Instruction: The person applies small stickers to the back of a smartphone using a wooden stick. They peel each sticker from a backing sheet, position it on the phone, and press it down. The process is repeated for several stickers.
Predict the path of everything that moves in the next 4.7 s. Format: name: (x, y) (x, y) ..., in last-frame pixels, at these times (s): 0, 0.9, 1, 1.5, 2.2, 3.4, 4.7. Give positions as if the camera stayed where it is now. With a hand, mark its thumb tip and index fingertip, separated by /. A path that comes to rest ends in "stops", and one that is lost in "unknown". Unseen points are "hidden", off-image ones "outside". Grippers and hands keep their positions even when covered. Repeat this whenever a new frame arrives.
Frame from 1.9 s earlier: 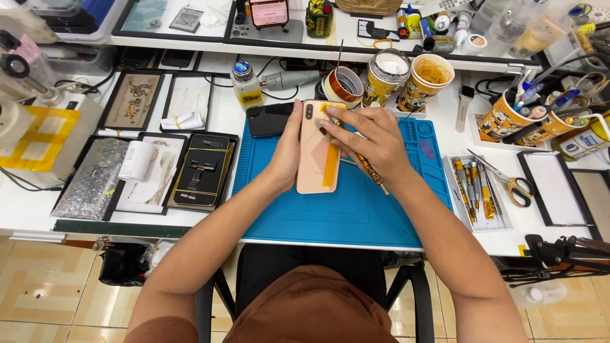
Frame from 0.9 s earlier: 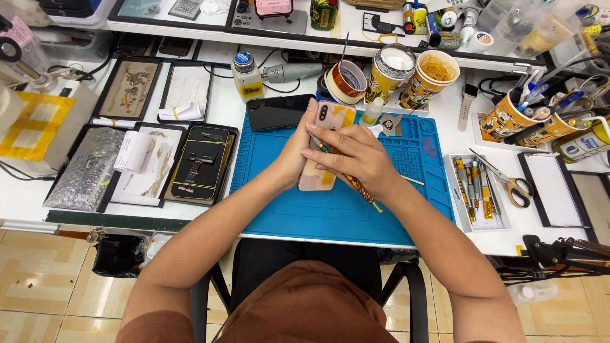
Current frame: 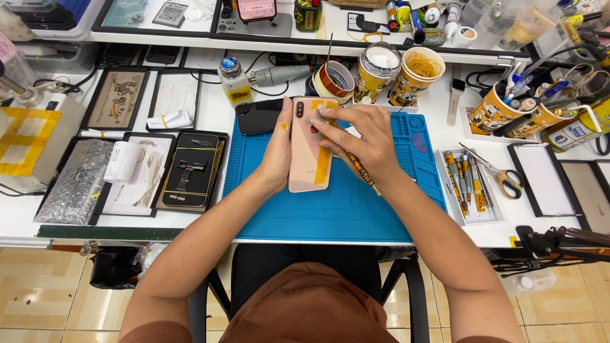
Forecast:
craft knife with orange patterned handle: (355, 162) (353, 163) (355, 164) (350, 183) (350, 170) (355, 158) (354, 160)
left hand: (292, 89)/(337, 103) (301, 94)/(339, 114) (303, 94)/(341, 116) (309, 101)/(346, 125) (291, 86)/(334, 102) (301, 96)/(336, 109) (301, 94)/(340, 106)
right hand: (320, 139)/(315, 123) (322, 140)/(315, 121) (325, 140)/(315, 121) (316, 156)/(303, 144) (316, 145)/(308, 131) (323, 131)/(318, 115) (323, 135)/(317, 119)

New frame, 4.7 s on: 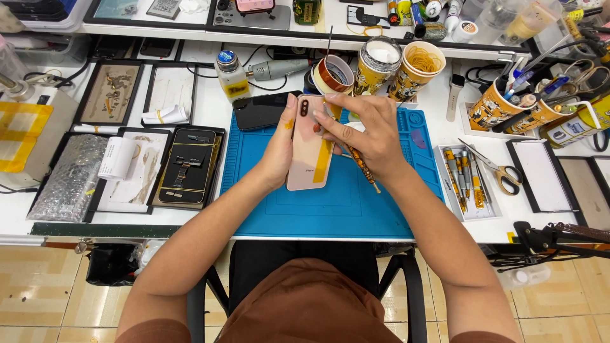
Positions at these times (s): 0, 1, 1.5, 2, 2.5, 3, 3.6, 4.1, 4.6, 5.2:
gold smartphone with yellow tape: (313, 143) (312, 143) (313, 144) (312, 146) (313, 142) (302, 131) (314, 138) (329, 145) (322, 165) (325, 173)
craft knife with orange patterned handle: (356, 157) (356, 156) (360, 157) (370, 166) (343, 178) (397, 116) (339, 114) (350, 116) (319, 140) (339, 124)
left hand: (301, 89)/(341, 102) (300, 90)/(339, 105) (297, 89)/(342, 107) (303, 91)/(344, 111) (303, 92)/(344, 108) (270, 85)/(329, 96) (287, 93)/(295, 100) (263, 92)/(276, 107) (289, 92)/(297, 105) (311, 104)/(333, 107)
right hand: (324, 132)/(318, 115) (324, 132)/(318, 115) (327, 128)/(321, 111) (330, 131)/(329, 114) (304, 161)/(296, 149) (373, 96)/(356, 80) (328, 121)/(319, 103) (337, 123)/(325, 119) (328, 150)/(317, 141) (321, 126)/(323, 117)

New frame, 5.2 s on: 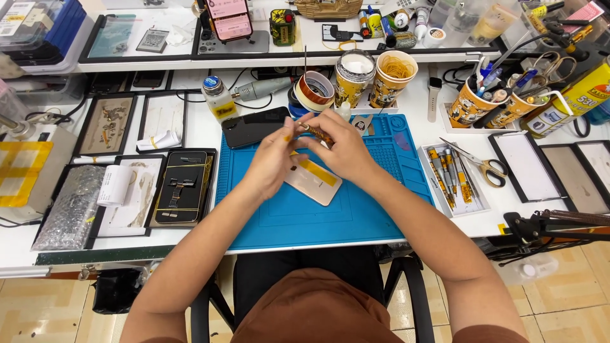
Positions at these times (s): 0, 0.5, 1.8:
craft knife with orange patterned handle: (317, 134) (316, 135) (306, 147)
left hand: (289, 118)/(312, 119) (297, 123)/(318, 127) (299, 138)/(306, 111)
right hand: (301, 137)/(302, 129) (300, 137)/(303, 129) (292, 146)/(287, 140)

